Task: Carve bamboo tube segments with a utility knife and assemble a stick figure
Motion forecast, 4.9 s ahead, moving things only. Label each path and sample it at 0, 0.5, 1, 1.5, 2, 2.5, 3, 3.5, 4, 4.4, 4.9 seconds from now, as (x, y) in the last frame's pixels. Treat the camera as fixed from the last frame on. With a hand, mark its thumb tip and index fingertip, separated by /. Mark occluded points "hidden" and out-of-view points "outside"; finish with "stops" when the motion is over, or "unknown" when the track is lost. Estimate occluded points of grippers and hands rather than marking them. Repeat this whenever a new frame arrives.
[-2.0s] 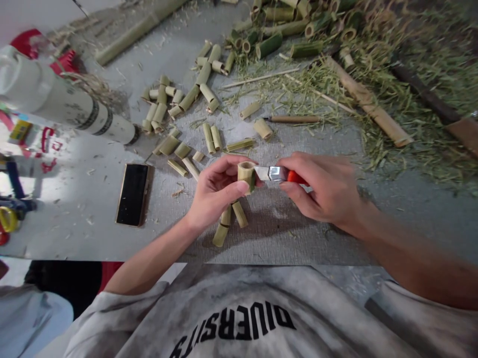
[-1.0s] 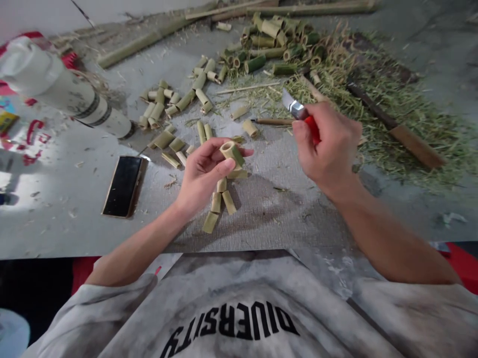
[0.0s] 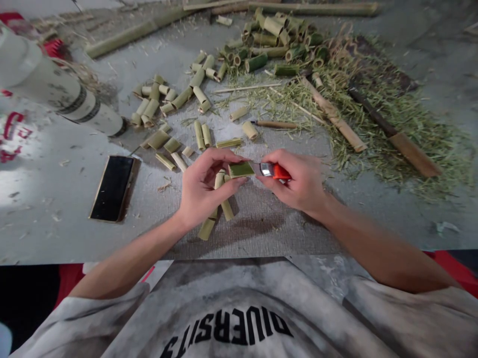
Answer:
orange utility knife: (276, 171) (305, 140) (284, 144) (276, 155) (268, 155) (264, 156) stops
short thick green bamboo tube: (241, 170) (244, 160) (246, 156) (244, 161) stops
left hand: (248, 180)/(238, 165) (246, 168)/(233, 164) (244, 156)/(245, 163) (241, 155)/(249, 160) (248, 151)/(248, 156) (247, 152)/(243, 163) stops
right hand: (256, 174)/(264, 174) (292, 139)/(291, 135) (275, 141)/(270, 145) (265, 154)/(262, 156) (261, 154)/(258, 156) (259, 155)/(259, 160) (258, 157)/(260, 159) (258, 156)/(258, 160) (260, 160)/(261, 164) stops

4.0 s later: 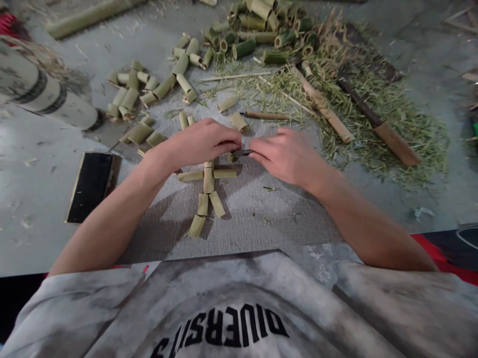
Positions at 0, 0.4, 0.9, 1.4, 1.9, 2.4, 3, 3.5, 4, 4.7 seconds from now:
short thick green bamboo tube: (233, 156) (233, 155) (234, 155) (232, 156) (234, 154) (232, 152) (232, 152) (232, 151) (232, 151) (232, 143)
left hand: (238, 145)/(235, 155) (235, 144)/(234, 154) (237, 145)/(234, 154) (237, 144)/(232, 154) (238, 143)/(233, 154) (237, 140)/(231, 151) (236, 140)/(233, 150) (235, 140)/(231, 150) (237, 140)/(232, 151) (236, 134)/(228, 145)

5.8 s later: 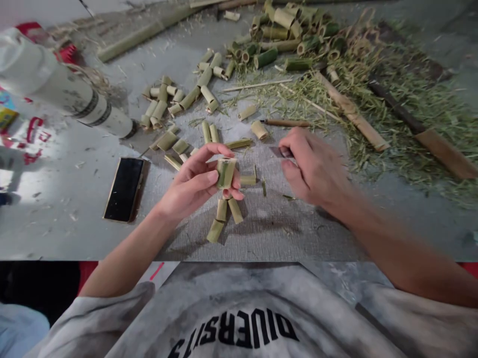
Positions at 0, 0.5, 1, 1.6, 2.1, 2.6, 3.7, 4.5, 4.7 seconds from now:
orange utility knife: (290, 153) (268, 183) (266, 190) (266, 196) (268, 197) (266, 194) (327, 128) (269, 185) (271, 186)
short thick green bamboo tube: (226, 173) (237, 177) (241, 184) (244, 188) (246, 188) (247, 182) (259, 200) (242, 173) (242, 174)
left hand: (223, 174)/(228, 158) (231, 182)/(242, 167) (238, 196)/(229, 190) (241, 202)/(231, 188) (239, 203)/(231, 195) (239, 184)/(235, 185) (250, 205)/(244, 204) (234, 180)/(230, 181) (231, 183)/(229, 184)
right hand: (282, 159)/(276, 160) (262, 191)/(250, 171) (258, 197)/(252, 181) (257, 204)/(253, 186) (254, 207)/(257, 189) (253, 204)/(257, 189) (305, 136)/(301, 133) (257, 190)/(263, 186) (256, 195)/(263, 183)

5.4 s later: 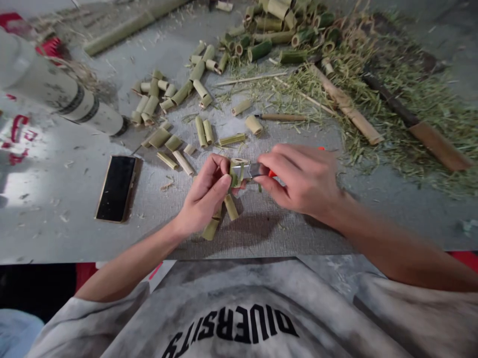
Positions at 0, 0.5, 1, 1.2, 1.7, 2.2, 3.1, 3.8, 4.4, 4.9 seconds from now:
orange utility knife: (267, 170) (312, 122) (262, 177) (277, 159) (340, 95) (276, 164) (267, 176) (264, 177) (278, 160) (263, 178)
short thick green bamboo tube: (238, 173) (236, 169) (235, 167) (234, 168) (237, 166) (233, 172) (230, 169) (233, 168) (223, 167) (234, 172)
left hand: (230, 172)/(225, 177) (231, 170)/(223, 177) (229, 167)/(223, 171) (232, 166)/(221, 172) (232, 168)/(226, 174) (223, 161)/(227, 166) (224, 164)/(242, 171) (223, 170)/(239, 175) (216, 159)/(234, 170) (223, 172)/(240, 181)
right hand: (251, 178)/(260, 171) (300, 120)/(298, 125) (250, 184)/(256, 179) (253, 174)/(262, 161) (322, 93)/(319, 107) (259, 172)/(259, 164) (254, 183)/(257, 178) (248, 186)/(257, 176) (265, 164)/(267, 161) (248, 187)/(257, 182)

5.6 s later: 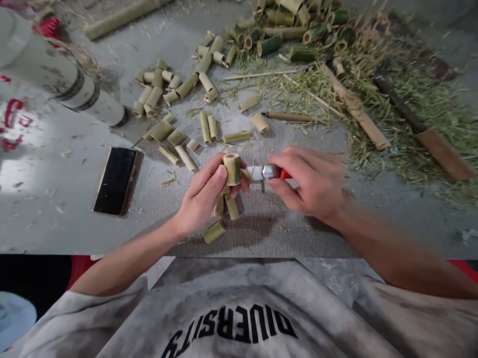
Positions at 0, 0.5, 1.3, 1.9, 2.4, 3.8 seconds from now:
orange utility knife: (279, 172) (265, 187) (269, 189) (305, 143) (276, 179) (323, 136)
short thick green bamboo tube: (232, 169) (234, 170) (235, 176) (261, 217) (237, 175) (286, 144)
left hand: (225, 163)/(243, 172) (227, 167)/(240, 167) (225, 179)/(239, 181) (251, 214)/(264, 218) (228, 170)/(242, 184) (163, 137)/(235, 148)
right hand: (264, 179)/(264, 172) (252, 194)/(257, 186) (253, 204)/(262, 184) (291, 151)/(290, 149) (262, 185)/(268, 180) (290, 146)/(284, 139)

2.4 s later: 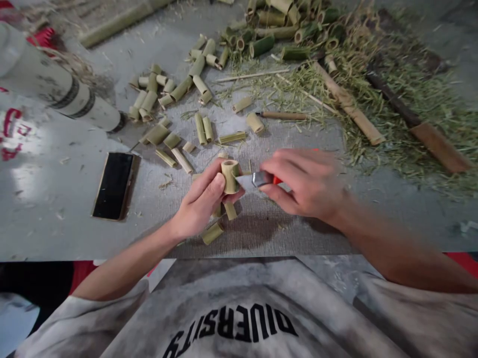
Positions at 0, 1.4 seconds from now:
orange utility knife: (270, 178) (314, 135)
short thick green bamboo tube: (231, 176) (279, 144)
left hand: (222, 171)/(237, 184) (155, 141)/(228, 149)
right hand: (256, 184)/(263, 179) (281, 145)/(277, 139)

